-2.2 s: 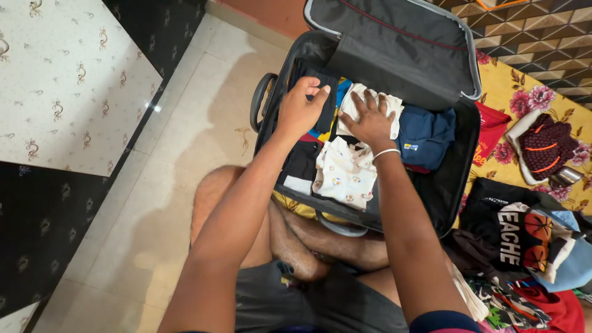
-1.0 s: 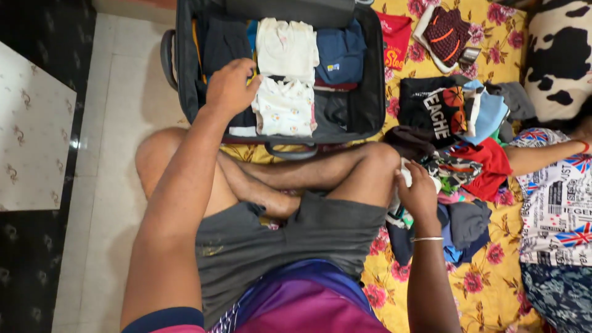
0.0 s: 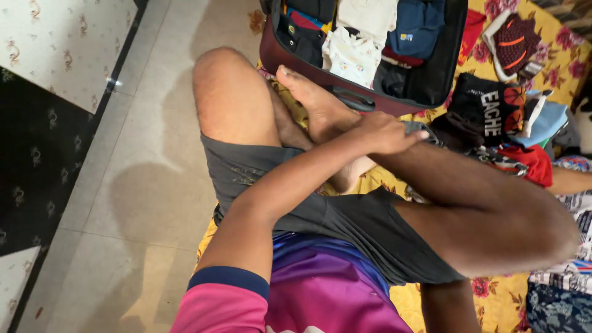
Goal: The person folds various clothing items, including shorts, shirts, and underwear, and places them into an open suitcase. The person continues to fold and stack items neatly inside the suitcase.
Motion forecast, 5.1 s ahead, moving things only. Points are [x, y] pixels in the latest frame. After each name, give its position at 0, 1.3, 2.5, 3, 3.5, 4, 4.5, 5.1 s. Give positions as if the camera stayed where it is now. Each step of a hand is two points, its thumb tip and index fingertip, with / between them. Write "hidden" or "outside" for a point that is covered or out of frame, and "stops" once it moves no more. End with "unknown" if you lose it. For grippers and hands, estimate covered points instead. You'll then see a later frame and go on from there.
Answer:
light grey T-shirt with colorful print: hidden [554, 192] [390, 54] [421, 35] [428, 34] [408, 58] [447, 24] [414, 32]
left hand: [422, 135]/[393, 140] [381, 94]/[380, 94] [379, 52]/[374, 38] [411, 50]/[422, 32] [388, 25]/[393, 5] [400, 36]/[409, 18] [378, 2]/outside [426, 24]/[451, 0]
right hand: [433, 224]/[440, 223] outside [396, 64]/[401, 59] [418, 65]/[426, 52] [446, 67]/[462, 60] [418, 70]/[424, 44] [504, 36]/[516, 35] [425, 58]/[442, 24]

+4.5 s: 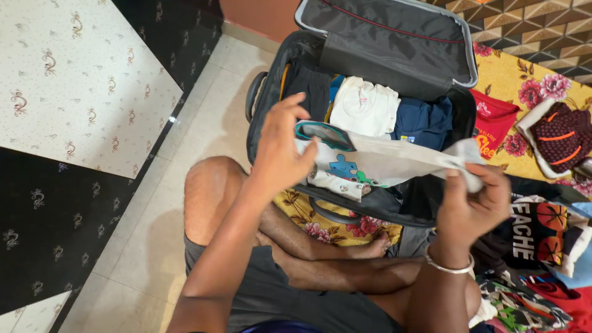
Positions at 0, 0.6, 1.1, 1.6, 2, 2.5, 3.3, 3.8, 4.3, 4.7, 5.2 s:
light grey T-shirt with colorful print: [384, 159] [352, 163] [324, 146] [313, 167] [356, 110] [366, 91] [345, 132] [344, 134] [342, 139] [349, 140] [345, 133]
left hand: [312, 138]/[303, 115] [353, 167]/[372, 150] [283, 101]/[286, 87] [264, 136]/[259, 137] [313, 21]/[287, 49] [287, 138]/[288, 128] [263, 166]/[268, 162] [266, 170]/[263, 167] [303, 122]/[294, 111] [326, 88]/[312, 88] [318, 48]/[315, 42]
right hand: [453, 168]/[465, 170] [374, 180]/[389, 149] [389, 205]/[397, 190] [395, 194]/[393, 176] [441, 120]/[457, 110] [413, 154]/[419, 144] [356, 185]/[364, 177] [397, 181]/[400, 174] [384, 173]/[388, 167] [397, 156]/[402, 145] [410, 115]/[412, 108]

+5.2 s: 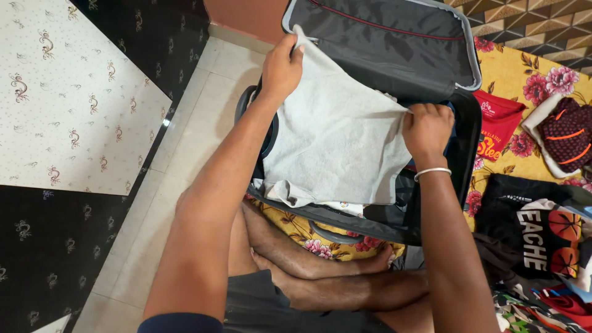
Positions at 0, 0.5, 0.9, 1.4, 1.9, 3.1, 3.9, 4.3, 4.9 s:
light grey T-shirt with colorful print: [338, 139] [346, 133] [332, 139] [338, 136] [342, 138] [340, 126] [348, 125] [345, 121] [343, 125]
left hand: [301, 48]/[298, 41] [307, 159]/[306, 138] [286, 211]/[283, 202] [279, 184]/[281, 173] [293, 204]/[294, 198] [288, 136]/[289, 130] [293, 126]/[284, 113] [289, 146]/[278, 140] [308, 69]/[294, 58]
right hand: [408, 114]/[411, 107] [393, 182]/[396, 173] [379, 196]/[380, 190] [381, 192]/[385, 185] [407, 190]/[412, 180] [406, 173]/[406, 163] [409, 162]/[410, 156] [406, 148]/[413, 147] [411, 142]/[426, 125]

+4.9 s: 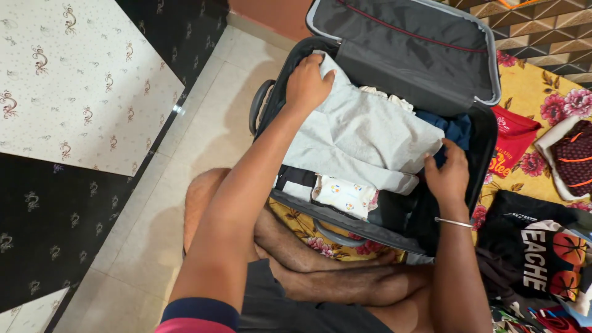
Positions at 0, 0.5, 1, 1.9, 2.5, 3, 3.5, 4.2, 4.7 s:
light grey T-shirt with colorful print: [361, 131] [365, 137] [357, 146] [354, 144] stops
left hand: [333, 72]/[320, 59] [329, 92]/[343, 78] [295, 147]/[309, 139] [294, 140]/[303, 134] [298, 132]/[302, 131] [305, 155]/[303, 140] [311, 128]/[304, 115] [310, 125]/[298, 96] [304, 131]/[283, 93]
right hand: [426, 156]/[444, 141] [435, 152]/[438, 152] [415, 160]/[426, 143] [415, 177]/[418, 166] [403, 169]/[408, 160] [393, 171]/[399, 163] [396, 171]/[402, 164] [403, 167]/[410, 164] [403, 163]/[414, 174]

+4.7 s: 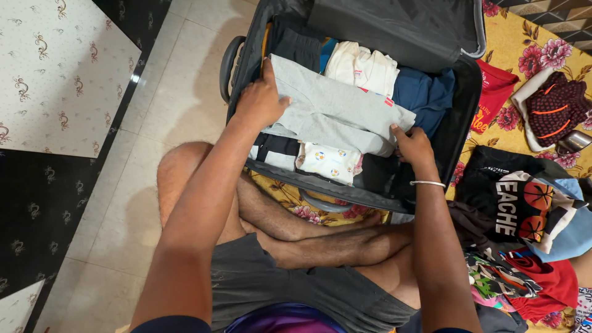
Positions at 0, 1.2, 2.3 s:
light grey T-shirt with colorful print: [338, 109] [348, 114] [351, 108]
left hand: [288, 100]/[261, 58] [287, 100]/[263, 60] [303, 118]/[301, 89]
right hand: [393, 127]/[404, 138] [418, 115]/[419, 114] [399, 133]/[402, 125]

